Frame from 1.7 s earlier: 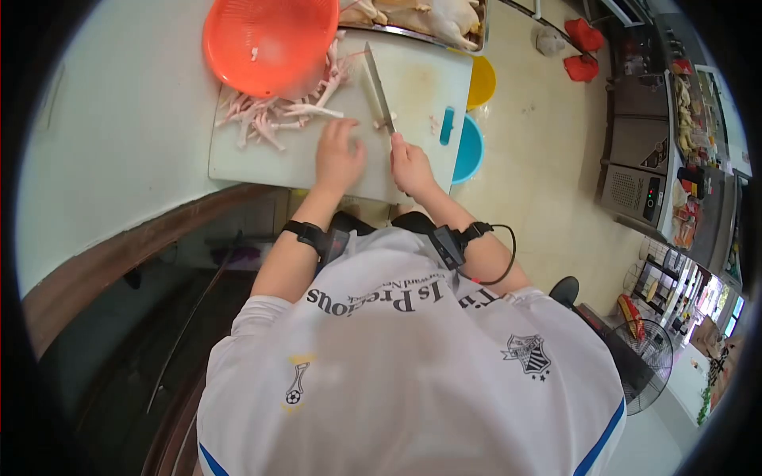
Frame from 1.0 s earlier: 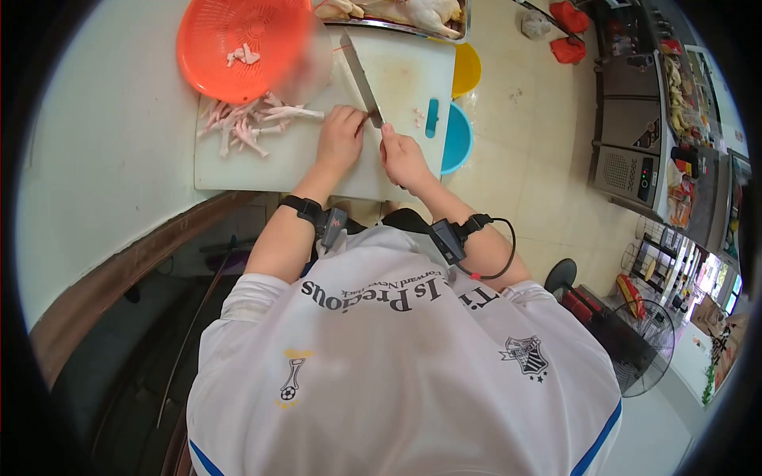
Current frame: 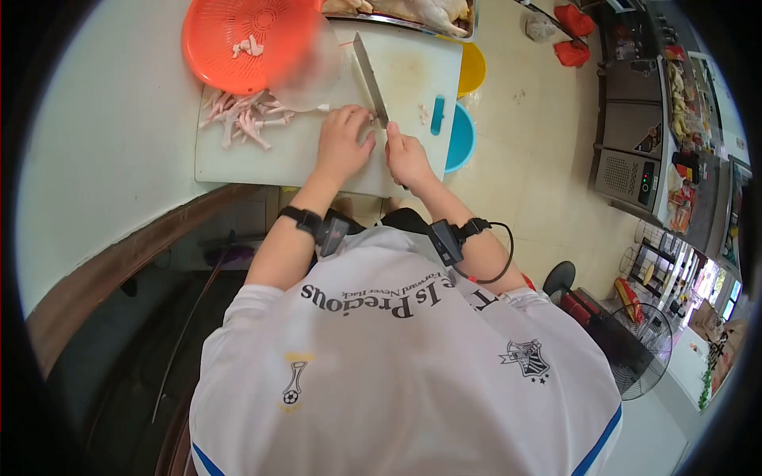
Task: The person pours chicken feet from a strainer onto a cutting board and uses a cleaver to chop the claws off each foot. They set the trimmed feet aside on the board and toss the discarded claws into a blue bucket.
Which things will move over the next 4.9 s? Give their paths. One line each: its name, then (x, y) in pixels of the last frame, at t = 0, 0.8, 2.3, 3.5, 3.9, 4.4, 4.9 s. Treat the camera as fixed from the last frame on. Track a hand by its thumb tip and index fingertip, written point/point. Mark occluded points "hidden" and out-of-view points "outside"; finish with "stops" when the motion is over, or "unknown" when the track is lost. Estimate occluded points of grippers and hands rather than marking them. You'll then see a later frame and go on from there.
steel cleaver: (374, 87) (381, 88) (470, 133) (397, 93) (420, 71) (404, 84) (423, 130)
chicken foot: (302, 108) (302, 108) (296, 92) (359, 128) (363, 129) (361, 131) (353, 136)
left hand: (366, 129)/(369, 116) (374, 124)/(374, 117) (314, 109)/(313, 100) (342, 140)/(340, 133) (350, 147)/(348, 141) (349, 149)/(346, 145) (335, 137)/(336, 131)
right hand: (391, 122)/(389, 158) (396, 121)/(394, 157) (489, 168)/(478, 194) (408, 132)/(406, 161) (414, 128)/(398, 156) (406, 139)/(394, 167) (430, 176)/(419, 201)

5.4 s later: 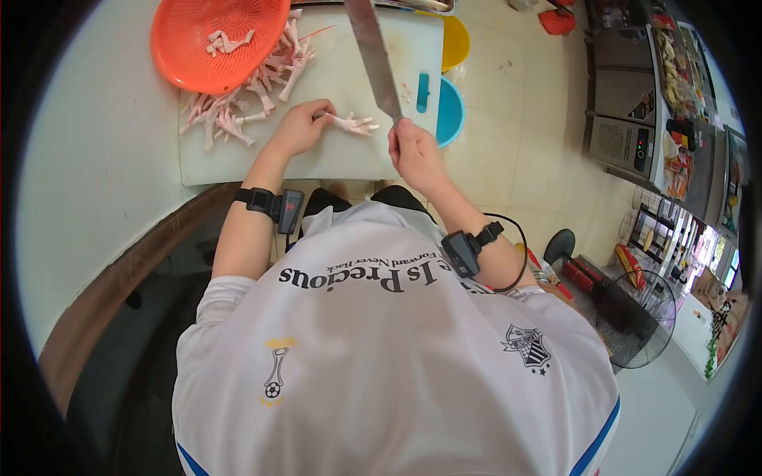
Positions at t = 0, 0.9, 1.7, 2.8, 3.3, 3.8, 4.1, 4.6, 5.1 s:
steel cleaver: (377, 65) (368, 117) (399, 108) (375, 113) (397, 114) (429, 119) (381, 113) (479, 118) (454, 119)
chicken foot: (350, 124) (344, 130) (346, 119) (350, 122) (338, 123) (293, 131) (308, 123) (321, 113) (362, 95)
left hand: (330, 120)/(330, 118) (327, 125)/(327, 122) (335, 113)/(333, 97) (343, 110)/(341, 87) (315, 128)/(318, 113) (282, 148)/(278, 142) (299, 139)/(295, 136) (310, 129)/(305, 125) (342, 112)/(336, 108)
right hand: (400, 119)/(390, 150) (391, 153)/(393, 176) (422, 152)/(418, 180) (398, 154)/(400, 178) (421, 155)/(416, 183) (454, 162)/(457, 191) (396, 154)/(390, 182) (483, 158)/(467, 180) (463, 162)/(450, 186)

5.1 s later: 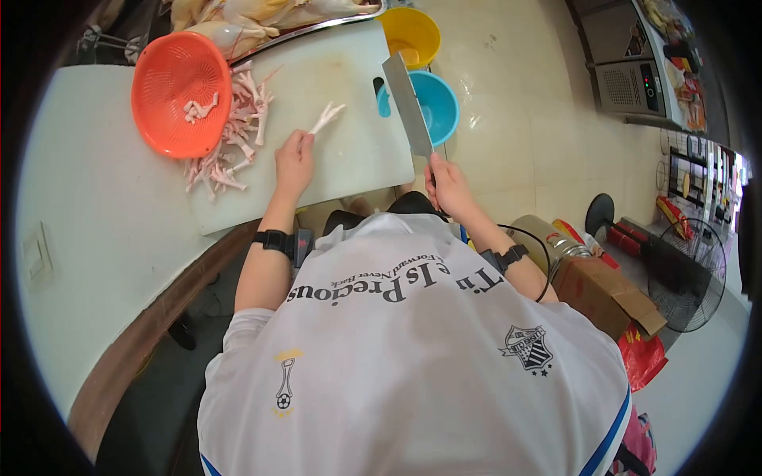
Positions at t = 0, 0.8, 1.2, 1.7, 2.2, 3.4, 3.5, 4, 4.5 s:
steel cleaver: (411, 113) (360, 107) (364, 107) (362, 111) (358, 93) (321, 94) (322, 88) (455, 113) (508, 142)
chicken foot: (324, 119) (315, 124) (328, 126) (324, 119) (319, 117) (319, 128) (322, 125) (306, 125) (347, 108)
left hand: (309, 140)/(305, 139) (308, 144)/(302, 137) (307, 134)/(306, 131) (310, 133)/(307, 125) (306, 136)/(301, 128) (315, 136)/(314, 136) (320, 141)/(318, 141) (302, 142)/(294, 137) (373, 145)/(368, 132)
right hand: (434, 154)/(429, 182) (390, 148)/(393, 174) (395, 151)/(395, 178) (393, 154)/(395, 181) (382, 146)/(382, 167) (337, 117)/(352, 142) (347, 117)/(355, 150) (466, 162)/(449, 184) (515, 174)/(505, 191)

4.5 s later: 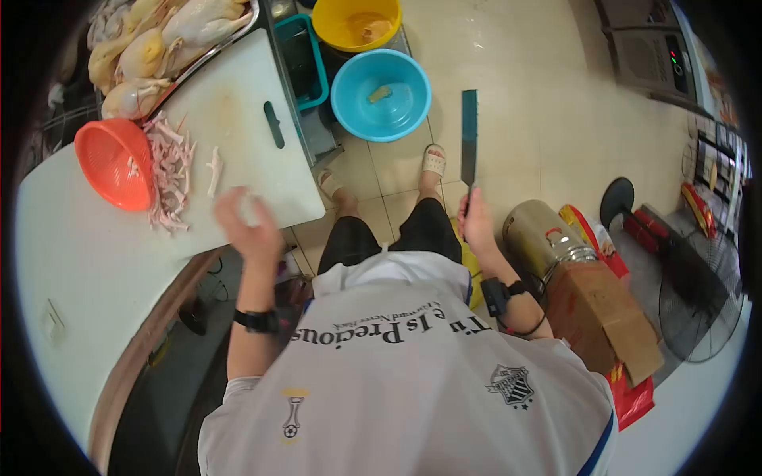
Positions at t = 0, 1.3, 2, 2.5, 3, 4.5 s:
steel cleaver: (469, 143) (480, 146) (490, 156) (479, 153) (484, 139) (276, 128)
blue plastic basin: (381, 95) (404, 84) (401, 83) (367, 101) stops
small chicken toe piece: (198, 187) (198, 187) (198, 187) (198, 187) hidden (103, 204)
left hand: (254, 200)/(242, 190) (409, 127)/(401, 121) (382, 130)/(376, 124) (353, 136)/(351, 141) (356, 132)/(349, 132) (110, 221)/(98, 220)
right hand: (477, 187)/(463, 208) (481, 174)/(465, 185) (488, 182)/(473, 190) (480, 180)/(464, 190) (485, 165)/(470, 179) (318, 178)/(325, 208)

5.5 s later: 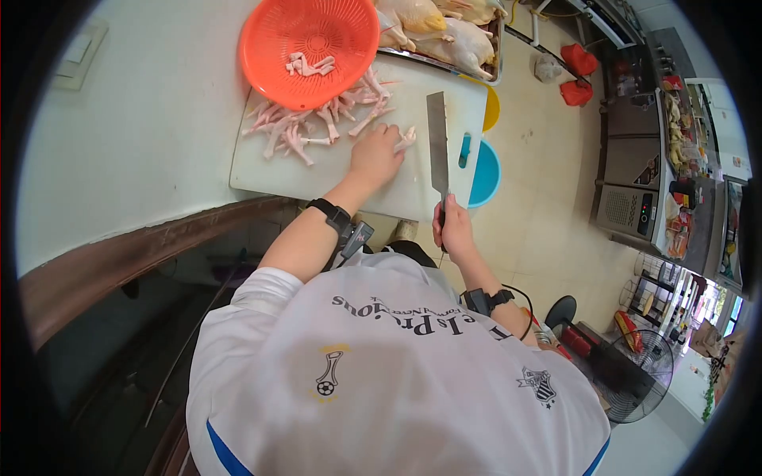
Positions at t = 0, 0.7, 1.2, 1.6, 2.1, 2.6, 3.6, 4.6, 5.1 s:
steel cleaver: (439, 151) (433, 120) (432, 97) (491, 76) (421, 129) (425, 148) (485, 185) (498, 76) (436, 122)
chicken foot: (404, 142) (411, 141) (407, 123) (405, 123) (405, 126) (407, 127) (437, 136) (437, 136) (433, 130)
left hand: (400, 149)/(394, 138) (395, 147)/(395, 140) (393, 141)/(390, 137) (392, 141)/(392, 133) (392, 142)/(391, 134) (388, 140)/(386, 136) (357, 79)/(349, 65) (374, 142)/(373, 124) (407, 138)/(409, 132)
right hand: (450, 195)/(438, 220) (443, 165)/(429, 191) (440, 138)/(424, 163) (447, 123)/(436, 137) (430, 162)/(421, 194) (436, 179)/(426, 213) (490, 220)/(473, 240) (467, 121)/(441, 143) (443, 156)/(431, 187)

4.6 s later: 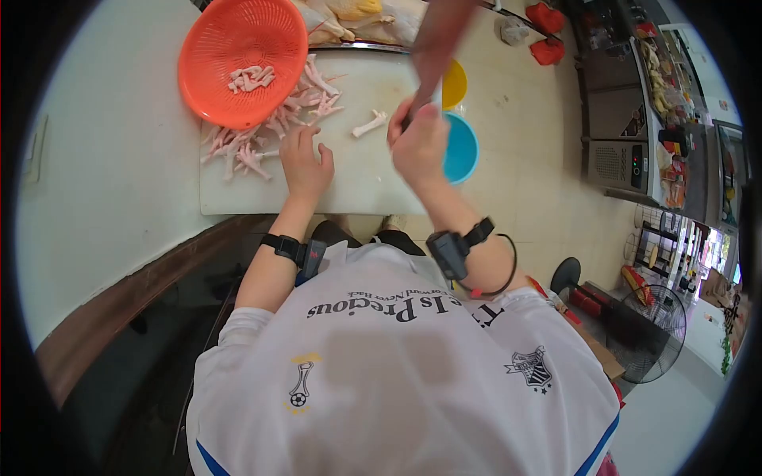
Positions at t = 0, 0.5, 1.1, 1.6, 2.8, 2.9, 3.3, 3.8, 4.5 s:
steel cleaver: (437, 48) (386, 110) (391, 126) (443, 142) (376, 95) (376, 95) (374, 96) (368, 100) (375, 107)
left hand: (324, 145)/(319, 127) (361, 132)/(362, 125) (357, 134)/(353, 127) (326, 83)/(320, 74) (320, 145)/(315, 130) (347, 134)/(344, 119) (368, 122)/(365, 118) (349, 121)/(353, 100) (365, 134)/(366, 129)
right hand: (409, 106)/(389, 134) (400, 144)/(393, 179) (411, 163)/(403, 195) (457, 180)/(439, 205) (382, 135)/(381, 164) (387, 130)/(384, 161) (388, 130)/(385, 163) (382, 130)/(380, 159) (394, 138)/(391, 171)

